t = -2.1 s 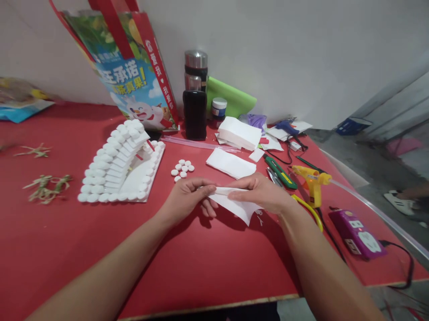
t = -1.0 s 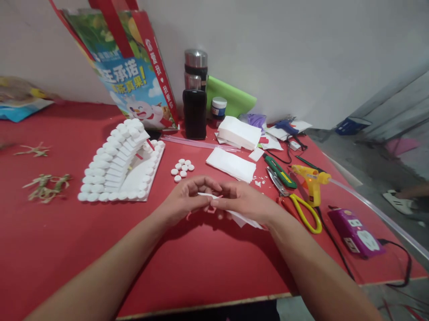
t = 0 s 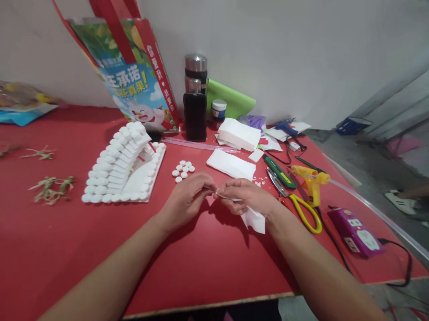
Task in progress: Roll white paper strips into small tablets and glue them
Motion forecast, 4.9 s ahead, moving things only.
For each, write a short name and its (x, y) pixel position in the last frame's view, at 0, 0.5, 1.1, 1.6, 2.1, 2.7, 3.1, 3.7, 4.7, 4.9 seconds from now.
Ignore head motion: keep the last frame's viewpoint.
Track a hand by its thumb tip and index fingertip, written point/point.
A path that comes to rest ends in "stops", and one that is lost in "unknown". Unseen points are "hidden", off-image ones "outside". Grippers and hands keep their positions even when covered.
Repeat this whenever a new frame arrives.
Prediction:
white tissue paper strip: (248, 214) (237, 212) (217, 191) (242, 227) (216, 191) (219, 190) (235, 223) (228, 221) (231, 218) (231, 220)
left hand: (211, 189)/(216, 194) (215, 193)/(218, 190) (220, 191)/(214, 191) (214, 194)/(216, 198) (219, 193)/(218, 192) (219, 191)/(214, 194) (217, 192)/(214, 197) (214, 195)/(218, 198) (219, 191)/(217, 195) (217, 191)/(218, 197)

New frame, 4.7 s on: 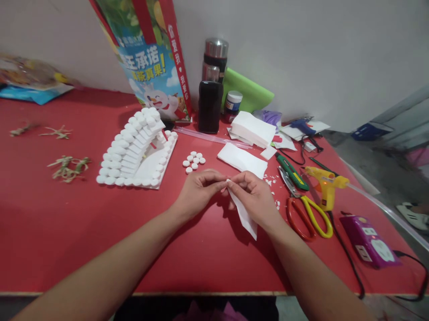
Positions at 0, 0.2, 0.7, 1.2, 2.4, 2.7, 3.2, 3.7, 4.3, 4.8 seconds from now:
white tissue paper strip: (243, 212) (242, 214) (231, 213) (241, 213) (242, 211) (245, 208) (247, 211) (248, 218) (242, 216) (247, 214)
left hand: (232, 184)/(229, 188) (230, 184)/(229, 190) (222, 178)/(225, 182) (226, 181)/(226, 185) (230, 184)/(231, 186) (230, 185)/(238, 187) (234, 187)/(232, 176) (229, 183)/(233, 187) (228, 187)/(236, 182) (231, 184)/(232, 185)
right hand: (227, 183)/(230, 187) (227, 183)/(231, 189) (229, 177)/(222, 185) (227, 183)/(229, 187) stops

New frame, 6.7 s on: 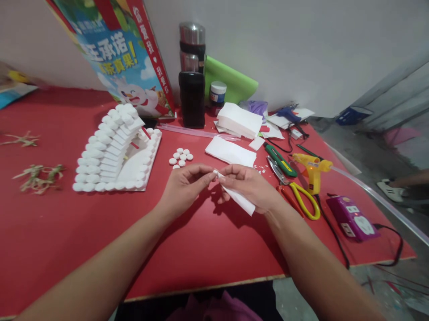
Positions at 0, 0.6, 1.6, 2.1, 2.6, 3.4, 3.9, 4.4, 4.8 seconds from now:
white tissue paper strip: (237, 195) (230, 203) (218, 177) (236, 198) (230, 191) (225, 184) (226, 181) (225, 182) (222, 179)
left hand: (218, 175)/(217, 177) (214, 181)/(223, 175) (218, 175)/(218, 179) (217, 176)/(216, 178) (217, 174)/(214, 175) (221, 186)/(214, 185) (219, 179)/(220, 181) stops
right hand: (217, 178)/(219, 177) (220, 176)/(222, 184) (217, 180)/(222, 185) (222, 172)/(215, 181) (215, 176)/(219, 177) (219, 183)/(220, 189) (218, 180)/(220, 185) (217, 177)/(219, 180) (218, 178)/(220, 181)

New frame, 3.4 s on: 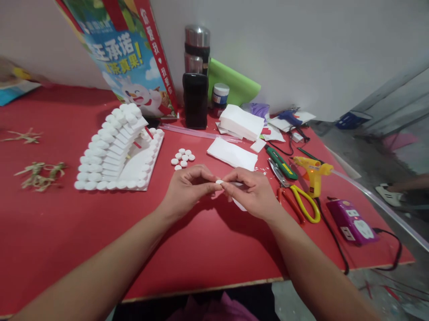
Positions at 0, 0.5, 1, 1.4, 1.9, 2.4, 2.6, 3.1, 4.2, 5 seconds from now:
white tissue paper strip: (228, 185) (228, 182) (228, 183) (224, 180) (235, 193) (221, 175) (224, 178) (229, 187) (224, 189) (226, 181)
left hand: (224, 187)/(217, 186) (222, 180)/(222, 182) (221, 178)/(223, 181) (222, 178)/(221, 180) (219, 176)/(220, 177) (221, 175)/(218, 177) (220, 175)/(218, 177) (223, 188)/(216, 184) (224, 195)/(215, 192) (222, 181)/(224, 185)
right hand: (222, 184)/(223, 190) (220, 181)/(222, 186) (220, 178)/(222, 181) (220, 179)/(223, 182) (224, 171)/(216, 177) (220, 177)/(219, 176) (221, 178)/(224, 186) (224, 188)/(221, 193) (221, 190)/(223, 198) (221, 181)/(223, 188)

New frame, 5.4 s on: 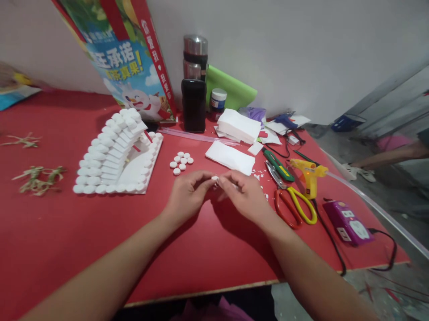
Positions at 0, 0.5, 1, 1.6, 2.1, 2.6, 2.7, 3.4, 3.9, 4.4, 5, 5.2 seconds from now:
white tissue paper strip: (217, 179) (230, 190) (226, 184) (232, 190) (232, 196) (226, 187) (226, 184) (220, 186) (221, 185) (229, 193) (227, 187) (224, 174)
left hand: (217, 180)/(219, 183) (217, 180)/(220, 184) (222, 180)/(219, 184) (221, 184)/(221, 185) (222, 185)/(221, 187) (222, 182)/(221, 186) (222, 182)/(221, 185) (223, 191)/(220, 185) (222, 185)/(221, 185) (220, 187)/(219, 188) (219, 184)/(218, 185) (215, 176)/(212, 180)
right hand: (221, 178)/(219, 184) (223, 175)/(218, 187) (217, 183)/(219, 181) (224, 180)/(221, 187) (227, 187)/(224, 189) (220, 184)/(224, 186) (220, 183)/(225, 187) (221, 188)/(220, 193) (220, 182)/(221, 188) (221, 185)/(222, 190) (225, 177)/(223, 177) (231, 166)/(225, 166)

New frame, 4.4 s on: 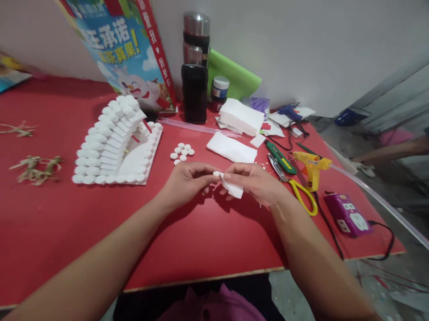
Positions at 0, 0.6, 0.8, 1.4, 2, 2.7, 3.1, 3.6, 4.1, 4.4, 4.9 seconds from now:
white tissue paper strip: (230, 185) (228, 179) (225, 165) (228, 177) (225, 175) (224, 176) (225, 173) (223, 175) (228, 178) (224, 177) (220, 172)
left hand: (221, 178)/(220, 179) (220, 175)/(219, 176) (216, 167)/(213, 171) (221, 174)/(217, 176) (221, 175)/(218, 175) (222, 178)/(220, 178) (224, 175)/(224, 175) (220, 173)/(220, 174) (219, 173)/(225, 174) (219, 173)/(223, 176) (218, 172)/(218, 174)
right hand: (222, 176)/(223, 181) (226, 168)/(224, 168) (232, 157)/(226, 157) (235, 157)/(230, 152) (219, 176)/(219, 180) (221, 178)/(218, 182) (221, 174)/(219, 178) (219, 175)/(218, 178) (225, 163)/(219, 174) (222, 171)/(216, 177) (219, 176)/(216, 167)

